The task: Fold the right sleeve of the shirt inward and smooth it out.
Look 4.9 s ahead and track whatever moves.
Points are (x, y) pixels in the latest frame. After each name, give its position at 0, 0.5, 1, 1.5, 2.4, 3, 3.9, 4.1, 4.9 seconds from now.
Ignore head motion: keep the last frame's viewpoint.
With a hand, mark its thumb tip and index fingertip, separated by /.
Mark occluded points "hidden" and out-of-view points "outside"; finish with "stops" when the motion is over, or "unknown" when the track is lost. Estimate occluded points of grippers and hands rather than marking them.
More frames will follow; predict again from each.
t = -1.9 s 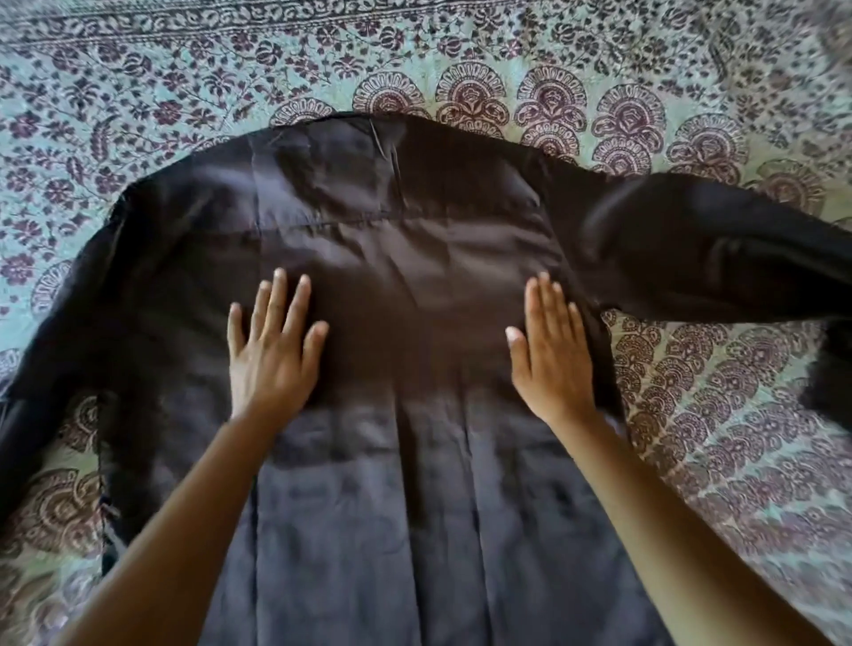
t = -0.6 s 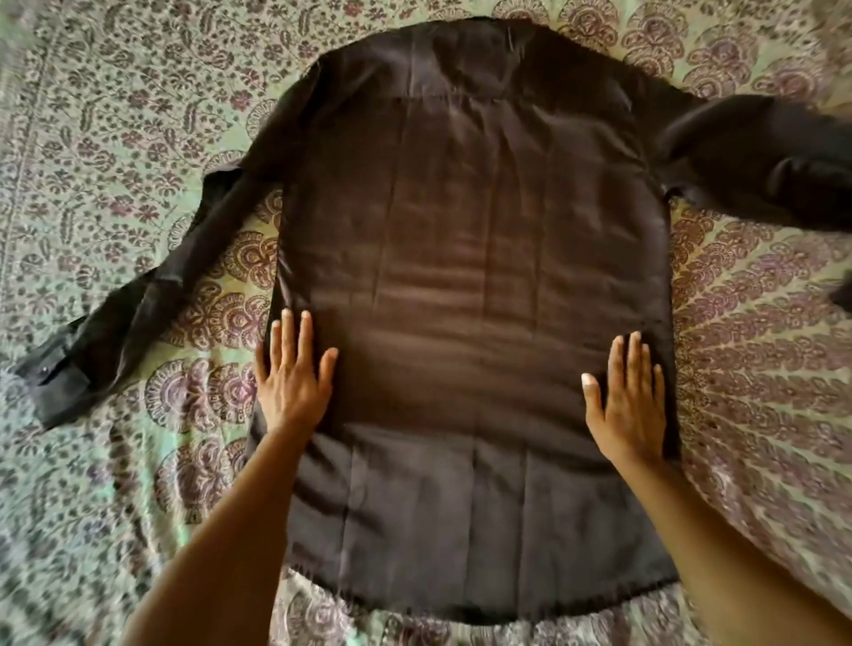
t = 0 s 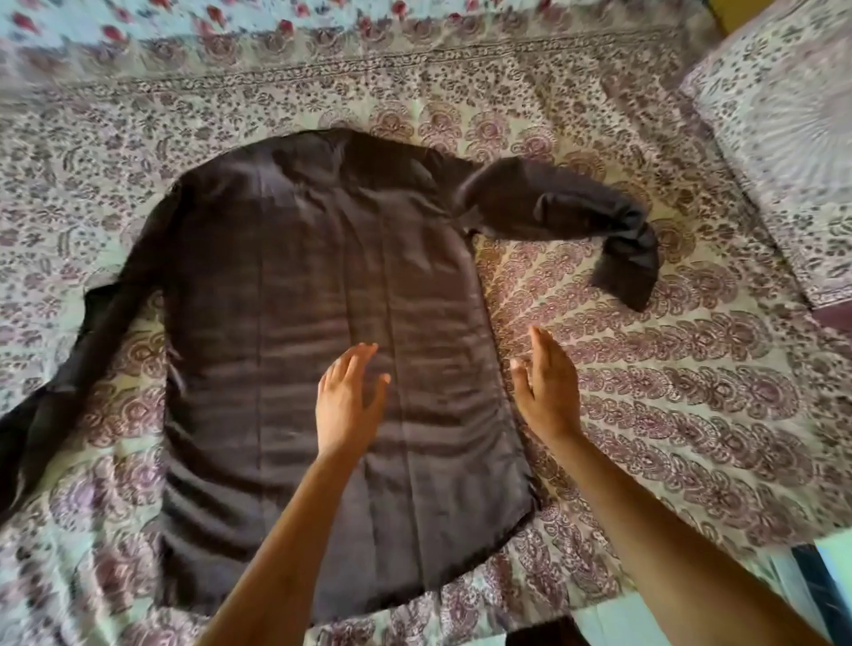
dark brown long-sleeved shirt: (326, 326) (326, 326) (358, 268) (444, 234) (362, 305) stops
left hand: (385, 375)/(372, 349) (571, 279)/(549, 263) (532, 231)/(528, 210) (535, 192)/(525, 180) (457, 179)/(450, 158) (437, 184)/(426, 163) (524, 195)/(501, 175) (521, 193)/(500, 173) (609, 199)/(594, 176)
right hand: (514, 359)/(529, 331) (665, 303)/(667, 288) (667, 239)/(657, 251) (767, 182)/(769, 187) (533, 203)/(540, 185) (479, 192)/(484, 171) (615, 200)/(621, 184) (670, 205)/(680, 196) (712, 218)/(719, 201)

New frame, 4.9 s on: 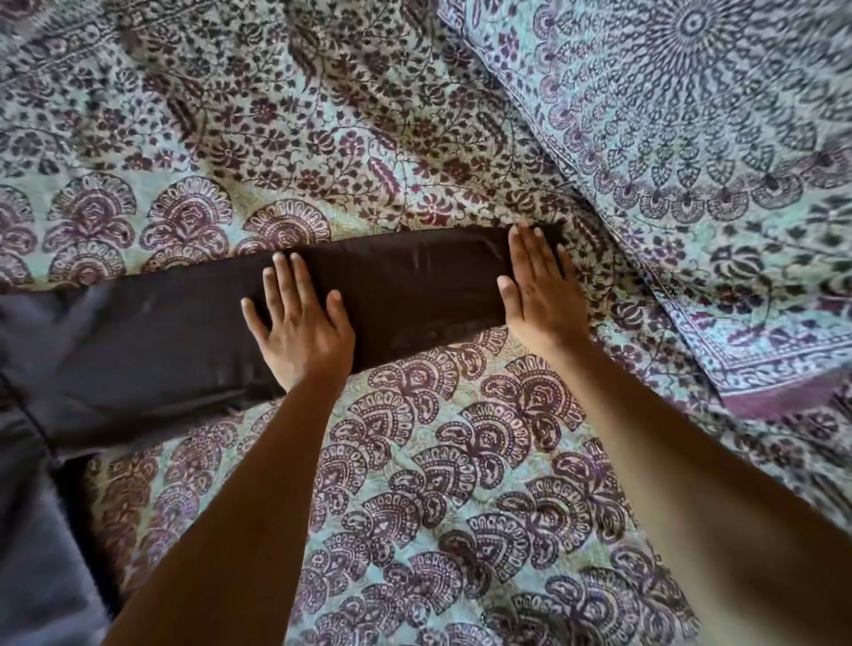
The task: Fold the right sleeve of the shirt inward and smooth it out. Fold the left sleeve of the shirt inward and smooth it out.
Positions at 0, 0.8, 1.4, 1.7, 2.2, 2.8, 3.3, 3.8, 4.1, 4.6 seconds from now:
dark brown long-sleeved shirt: (27, 519) (27, 519) (27, 519) (27, 519) (27, 519) outside outside outside outside outside
left hand: (329, 293)/(289, 258) outside unknown
right hand: (506, 275)/(517, 230) outside unknown

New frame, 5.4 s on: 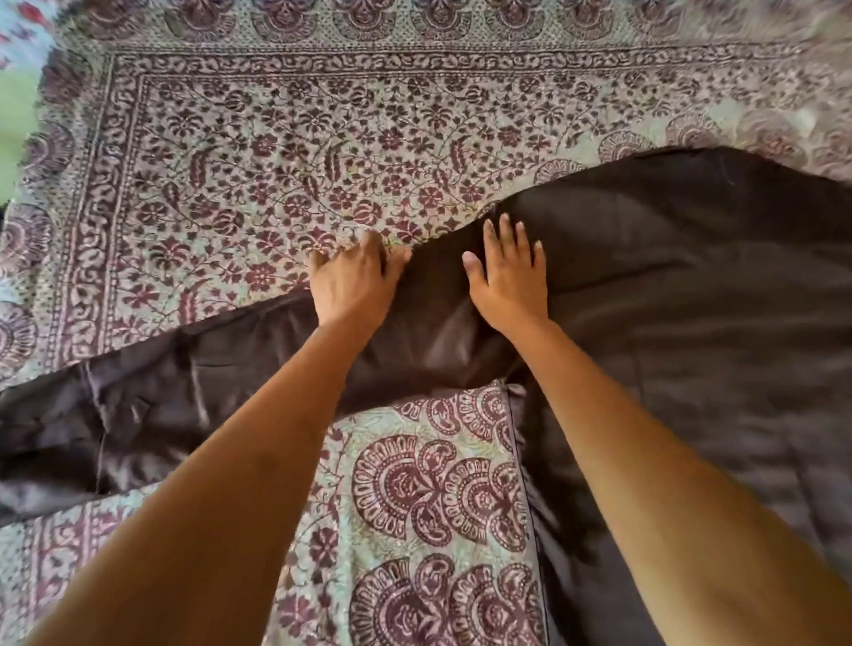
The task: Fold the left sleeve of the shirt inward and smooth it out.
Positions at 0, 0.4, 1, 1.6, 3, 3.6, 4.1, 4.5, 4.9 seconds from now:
dark brown long-sleeved shirt: (745, 446) (742, 435) (742, 464) (742, 464) (742, 464) (742, 464) (466, 307) (513, 376) (756, 457)
left hand: (402, 245)/(374, 250) (397, 232)/(363, 225) (412, 290)/(401, 245) (364, 326)/(343, 279) (292, 338)/(273, 298) (14, 373)/outside outside outside (197, 345)/(185, 309)
right hand: (472, 250)/(494, 217) (472, 231)/(493, 200) (540, 350)/(567, 314) (542, 352)/(569, 312) (351, 342)/(375, 294) (229, 366)/(256, 307) (144, 408)/(186, 338) (176, 389)/(211, 324) (273, 362)/(302, 309)

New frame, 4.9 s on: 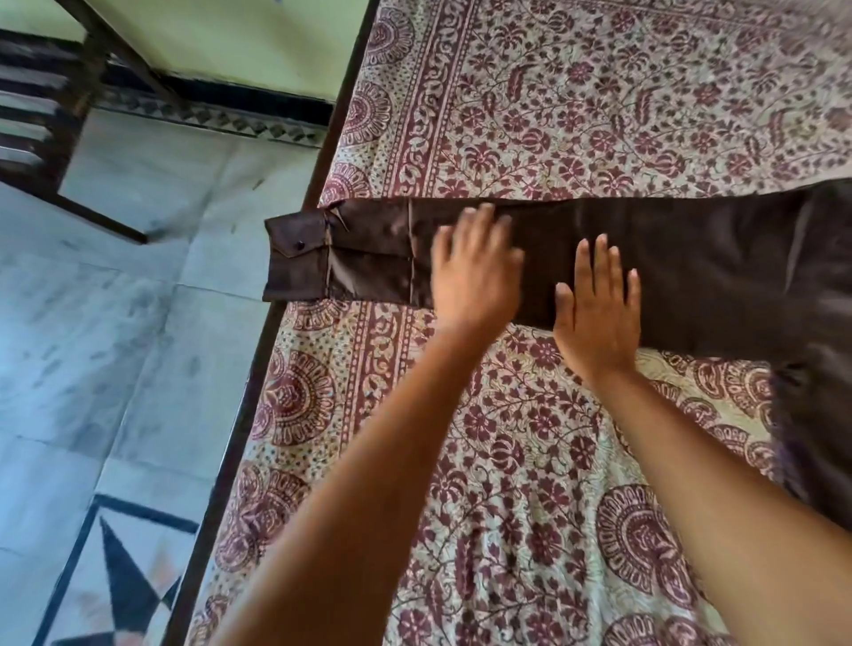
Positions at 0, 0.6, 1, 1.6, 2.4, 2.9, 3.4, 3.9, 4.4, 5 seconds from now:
dark brown long-sleeved shirt: (825, 393) (825, 393) (825, 393) (825, 393) (825, 393) (825, 393) (825, 393) (825, 393) outside outside
left hand: (513, 248)/(498, 213) (476, 252)/(448, 204) (303, 250)/(277, 226) (375, 244)/(357, 205) (473, 249)/(452, 209) (773, 440)/(736, 380) outside outside outside outside
right hand: (565, 283)/(589, 243) (565, 284)/(589, 246) (564, 284)/(588, 244) (558, 282)/(581, 241) (678, 304)/(723, 275) outside outside outside outside outside

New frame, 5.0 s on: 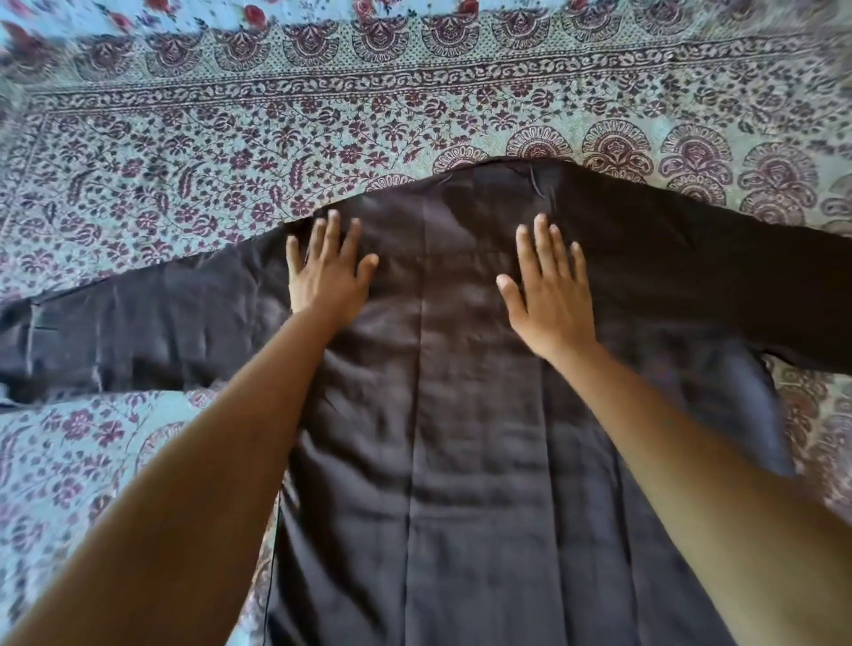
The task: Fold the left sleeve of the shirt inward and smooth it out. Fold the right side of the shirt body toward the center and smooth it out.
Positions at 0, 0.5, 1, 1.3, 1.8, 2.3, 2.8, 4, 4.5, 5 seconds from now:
dark brown long-sleeved shirt: (506, 426) (506, 426) (506, 426) (506, 426) (506, 426) (539, 466) (539, 453) (591, 492) (573, 534) (501, 498)
left hand: (370, 254)/(353, 219) (350, 343)/(316, 310) (302, 623)/(262, 567) outside outside outside outside outside (127, 477)/(115, 466) (67, 367)/(67, 366)
right hand: (504, 277)/(524, 232) (516, 440)/(534, 390) outside/(557, 588) outside outside outside/(353, 599) (246, 469)/(255, 421) (489, 495)/(510, 474) (354, 447)/(368, 380) (328, 422)/(347, 368)

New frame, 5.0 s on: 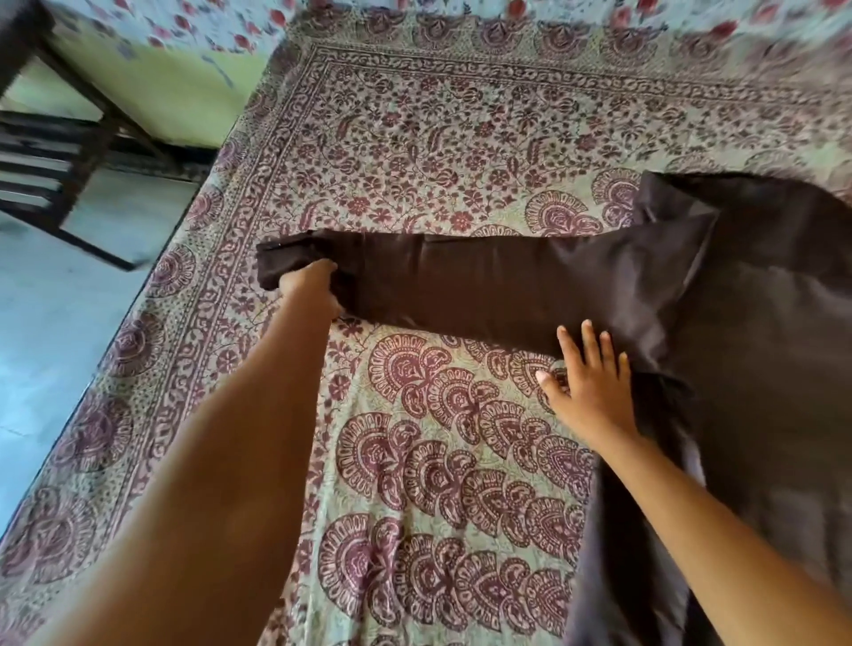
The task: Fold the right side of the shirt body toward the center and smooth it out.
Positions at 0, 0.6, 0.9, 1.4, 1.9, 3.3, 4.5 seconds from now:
dark brown long-sleeved shirt: (759, 466) outside outside (837, 509) (754, 449) (726, 466) (726, 466)
left hand: (336, 264)/(325, 264) outside outside (672, 387)/(696, 383) (660, 192)/(686, 163) (668, 360)/(657, 319) outside/(679, 601)
right hand: (540, 368)/(561, 327) outside outside outside (770, 242)/(779, 216) (694, 267)/(700, 227) (686, 350)/(688, 306)

